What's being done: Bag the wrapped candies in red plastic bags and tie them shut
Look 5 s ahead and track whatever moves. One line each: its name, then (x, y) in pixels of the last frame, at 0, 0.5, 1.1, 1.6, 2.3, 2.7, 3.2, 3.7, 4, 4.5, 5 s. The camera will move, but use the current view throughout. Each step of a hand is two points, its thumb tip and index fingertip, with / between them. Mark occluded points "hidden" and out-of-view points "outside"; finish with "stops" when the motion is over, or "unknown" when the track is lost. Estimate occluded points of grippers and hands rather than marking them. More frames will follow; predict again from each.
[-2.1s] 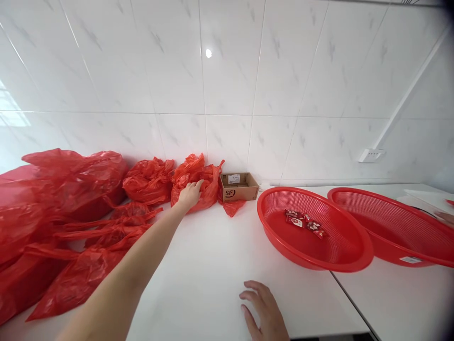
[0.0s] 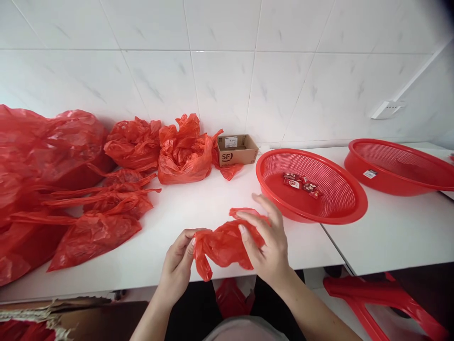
red plastic bag: (226, 243) (211, 287) (213, 235) (221, 219) (219, 241) (221, 237) (259, 296) (245, 266) (244, 248) (249, 245) (243, 245)
handful of wrapped candies: (292, 181) (292, 181) (292, 181) (292, 181) (292, 181) (292, 181) (294, 180) (289, 175) (285, 171) (244, 211) (246, 240)
left hand: (197, 240)/(205, 238) (165, 243)/(163, 252) (229, 237)/(233, 230) (181, 221)/(186, 216) (176, 232)/(179, 220) (184, 238)/(189, 229) (198, 277)/(209, 258) (196, 248)/(200, 224) (210, 238)/(209, 214) (217, 245)/(211, 217) (215, 244)/(208, 217)
right hand: (241, 232)/(232, 220) (236, 270)/(241, 279) (242, 232)/(241, 243) (270, 228)/(274, 240) unknown

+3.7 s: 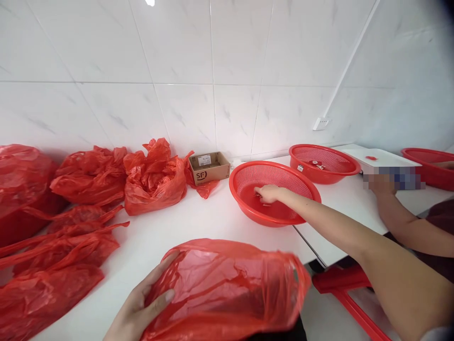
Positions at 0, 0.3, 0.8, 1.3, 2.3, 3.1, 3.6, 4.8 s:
red plastic bag: (227, 289) (225, 269) (229, 264) (224, 266) (227, 269) (229, 267) (231, 266) (227, 278)
handful of wrapped candies: (257, 187) (251, 184) (219, 230) (224, 261) stops
red wrapped candy: hidden (263, 205) (263, 205) (263, 205) (250, 205) (212, 265) (212, 265) hidden
handful of wrapped candies: (280, 196) (280, 196) (280, 196) (280, 196) hidden (280, 201) (247, 205) (212, 281)
left hand: (172, 283)/(176, 254) (188, 267)/(185, 240) (196, 274)/(188, 242) (194, 273)/(185, 243) (178, 296)/(183, 276) (189, 287)/(187, 259) (193, 281)/(188, 252) (184, 296)/(172, 264)

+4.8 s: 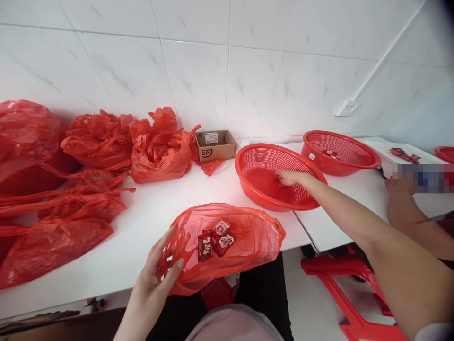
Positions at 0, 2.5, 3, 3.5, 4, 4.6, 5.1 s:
red plastic bag: (221, 246) (224, 249) (200, 234) (187, 218) (189, 238) (163, 239) (195, 237)
handful of wrapped candies: (222, 238) (222, 238) (208, 232) hidden hidden hidden hidden
left hand: (180, 255)/(172, 228) (175, 261)/(177, 260) (118, 218)/(118, 228) (147, 195)/(144, 146) (195, 180)/(198, 195) (187, 202)/(186, 220) (182, 213)/(190, 207)

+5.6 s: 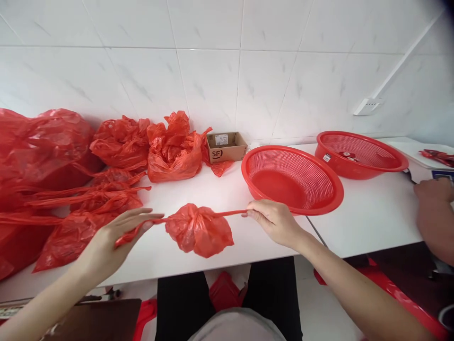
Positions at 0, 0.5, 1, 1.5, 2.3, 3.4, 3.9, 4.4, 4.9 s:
red plastic bag: (199, 230) (203, 245) (196, 251) (200, 250) (201, 231) (198, 241) (205, 242) (89, 267) hidden
left hand: (159, 227)/(171, 220) (192, 238)/(195, 221) (188, 226)/(188, 236) (196, 237)/(202, 231) (201, 214)/(196, 211) (176, 217)/(171, 215) (199, 230)/(201, 223) (96, 244)/(106, 241) unknown
right hand: (244, 216)/(242, 225) (212, 236)/(218, 214) (212, 243)/(205, 225) (207, 239)/(209, 224) (212, 219)/(212, 217) (219, 241)/(226, 242) (224, 229)/(226, 233) stops

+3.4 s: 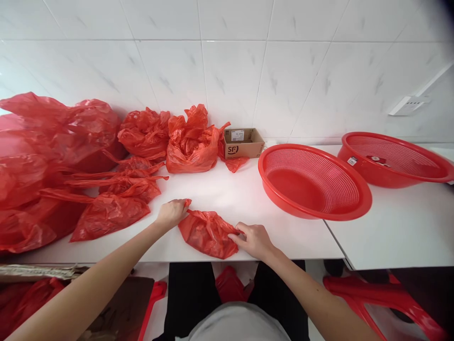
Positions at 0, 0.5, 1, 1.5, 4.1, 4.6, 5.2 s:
red plastic bag: (209, 233) (217, 235) (115, 244) hidden outside outside hidden
left hand: (189, 208)/(185, 206) (212, 222)/(214, 216) (122, 224)/(129, 222) unknown
right hand: (231, 235)/(237, 237) (237, 224)/(238, 228) stops

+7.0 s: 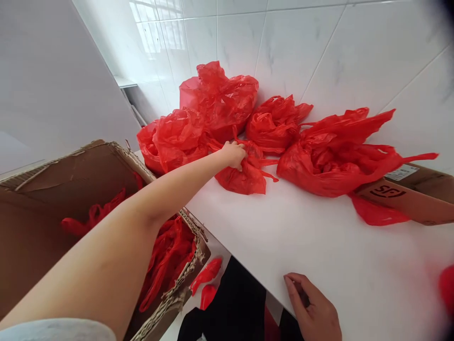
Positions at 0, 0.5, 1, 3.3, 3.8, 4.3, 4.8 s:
tied red plastic bag: (241, 173) (127, 219) (142, 284) hidden hidden hidden hidden
left hand: (243, 170)/(249, 160) (122, 199)/(138, 196) (157, 257)/(150, 263) (239, 151)/(232, 147) unknown
right hand: (289, 281)/(286, 285) (288, 285)/(288, 286) (287, 285)/(286, 284) (296, 282)/(289, 280) (291, 283)/(288, 285) (303, 279)/(286, 283) (290, 278)/(284, 280)

